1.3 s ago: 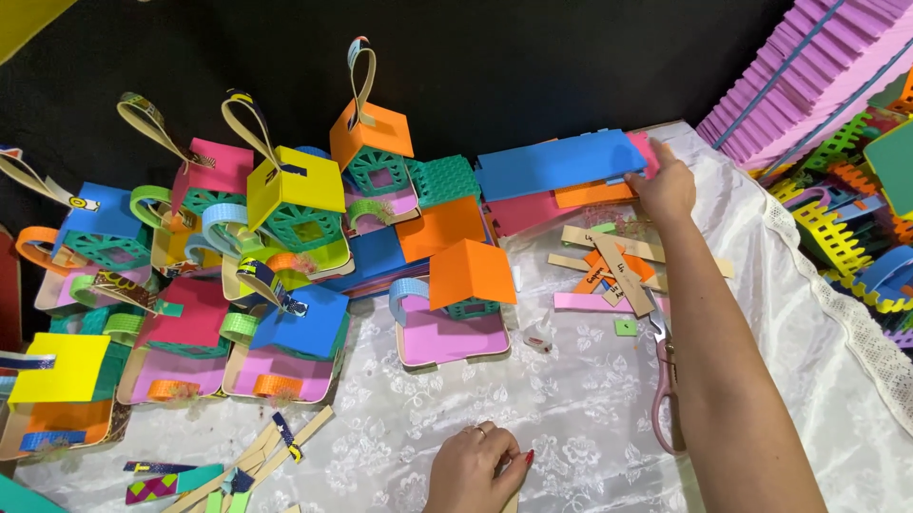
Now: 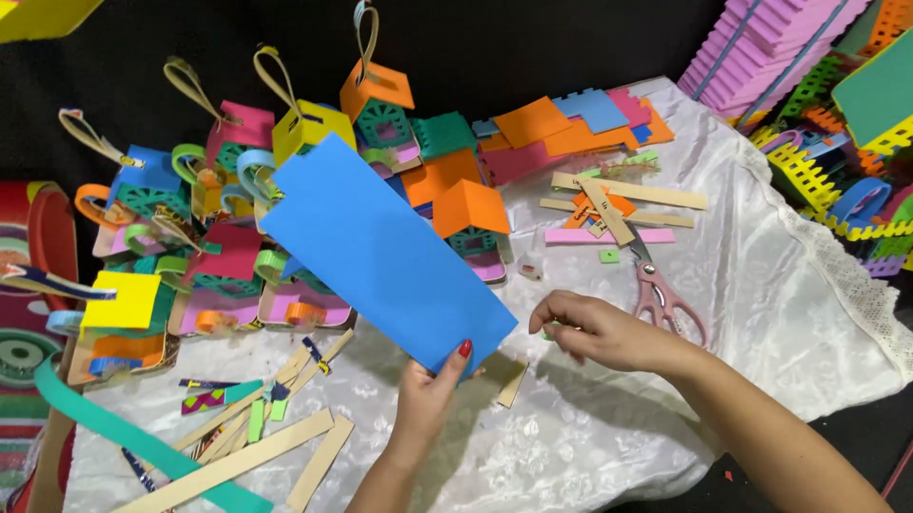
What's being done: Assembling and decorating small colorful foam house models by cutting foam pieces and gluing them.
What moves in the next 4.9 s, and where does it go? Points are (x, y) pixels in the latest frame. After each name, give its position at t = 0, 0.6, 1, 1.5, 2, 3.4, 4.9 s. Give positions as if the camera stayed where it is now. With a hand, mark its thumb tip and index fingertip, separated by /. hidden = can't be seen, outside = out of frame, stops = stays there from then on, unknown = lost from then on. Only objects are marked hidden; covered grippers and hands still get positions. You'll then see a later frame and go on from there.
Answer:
blue foam sheet: (382, 256) (390, 277) (389, 281) (385, 282) (385, 283) (382, 276) (332, 247)
small green foam piece: (549, 333) (506, 332) (497, 327) (493, 349) (495, 351) (513, 354) (512, 363)
pink-handled scissors: (655, 285) (655, 285) (655, 285) (655, 285) (655, 285) (655, 285) (530, 405)
left hand: (466, 348)/(468, 328) (466, 367)/(476, 377) (467, 370)/(478, 368) (461, 368)/(471, 364) (458, 370)/(470, 365) (469, 371)/(439, 344) (452, 358)/(445, 341)
right hand: (556, 331)/(535, 337) (510, 332)/(503, 324) (504, 326)/(500, 325) (497, 345)/(498, 330) (498, 349)/(494, 340) (521, 353)/(513, 348) (544, 465)/(513, 385)

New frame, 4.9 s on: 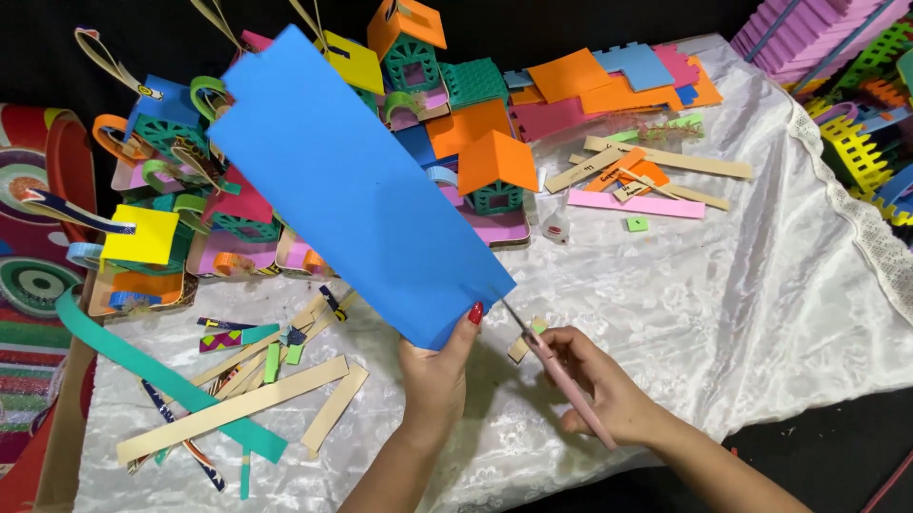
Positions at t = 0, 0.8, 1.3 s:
pink-handled scissors: (553, 368) (536, 360) (533, 349)
right hand: (565, 428)/(533, 347) (552, 416)/(524, 345) (546, 402)/(522, 335)

